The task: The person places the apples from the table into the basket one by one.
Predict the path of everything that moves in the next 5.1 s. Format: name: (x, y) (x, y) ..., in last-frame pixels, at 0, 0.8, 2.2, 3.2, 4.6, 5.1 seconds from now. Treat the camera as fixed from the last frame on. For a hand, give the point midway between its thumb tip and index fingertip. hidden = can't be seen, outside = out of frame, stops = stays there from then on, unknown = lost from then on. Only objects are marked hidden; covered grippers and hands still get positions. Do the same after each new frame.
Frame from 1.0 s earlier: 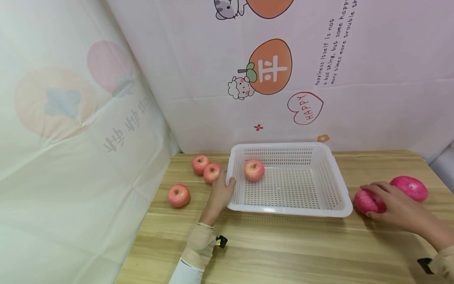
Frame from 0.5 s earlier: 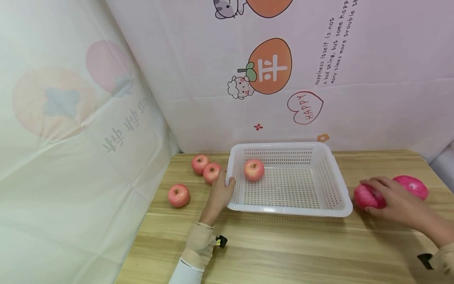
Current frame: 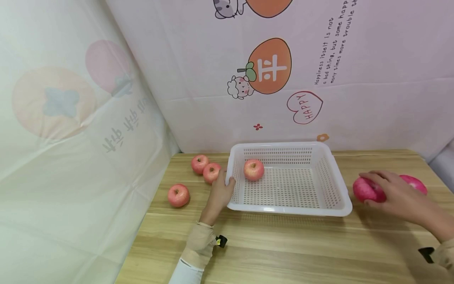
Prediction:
magenta dragon fruit: (369, 190) (367, 181) (351, 168) (339, 166) (317, 164) (310, 163)
right hand: (366, 191) (365, 181) (349, 170) (337, 168) (316, 166) (309, 165)

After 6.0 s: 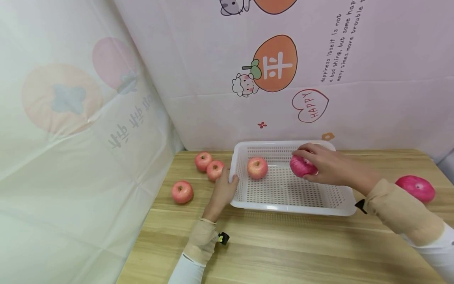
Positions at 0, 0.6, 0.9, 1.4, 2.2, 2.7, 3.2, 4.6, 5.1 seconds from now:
magenta dragon fruit: (304, 166) (297, 166) (294, 167) (291, 170) (285, 176) (281, 179) (274, 180) (262, 183) (258, 186)
right hand: (303, 167) (297, 168) (294, 169) (291, 173) (286, 179) (280, 182) (275, 182) (262, 184) (259, 188)

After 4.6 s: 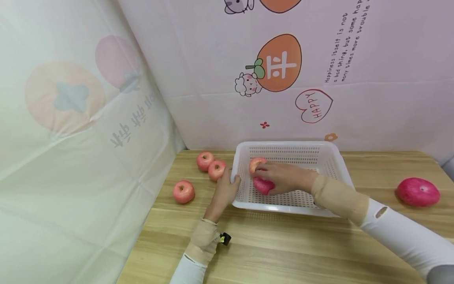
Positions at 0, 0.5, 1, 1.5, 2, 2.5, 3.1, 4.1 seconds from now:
magenta dragon fruit: (264, 184) (260, 186) stops
right hand: (265, 185) (261, 188) (259, 191) (259, 193) (260, 193) (260, 193) (263, 190) (277, 183)

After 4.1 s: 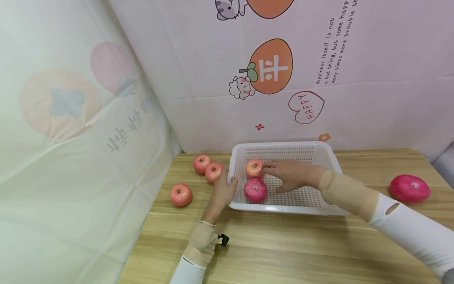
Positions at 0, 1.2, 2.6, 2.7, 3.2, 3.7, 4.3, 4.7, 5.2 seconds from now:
right hand: (272, 183) (292, 178) (316, 172) (319, 171) (332, 166) (345, 163) (359, 164) (367, 166) (377, 169)

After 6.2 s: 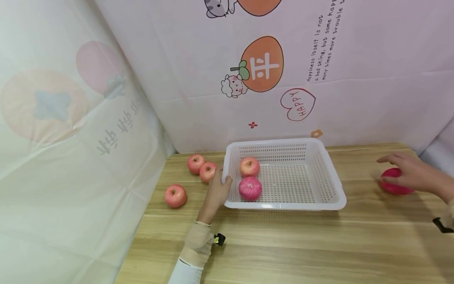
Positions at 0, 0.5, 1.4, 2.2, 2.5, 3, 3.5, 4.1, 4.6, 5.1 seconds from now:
magenta dragon fruit: (397, 181) (397, 181) (396, 182) (395, 182) (395, 182) (394, 180) (394, 177) (394, 174) (391, 167) (392, 163)
right hand: (385, 171) (391, 174) (395, 180) (395, 180) (395, 180) (395, 179) (395, 176) (394, 173) (392, 167) (392, 163)

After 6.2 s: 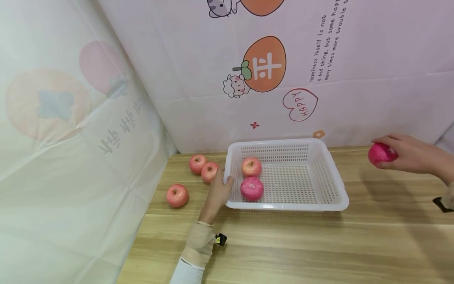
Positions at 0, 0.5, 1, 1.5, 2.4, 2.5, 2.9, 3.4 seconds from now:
magenta dragon fruit: (383, 155) (377, 151) (369, 149) (360, 146) (347, 143) (345, 143) (340, 142) (332, 143)
right hand: (381, 154) (376, 151) (368, 148) (357, 146) (344, 144) (343, 143) (338, 143) (331, 143)

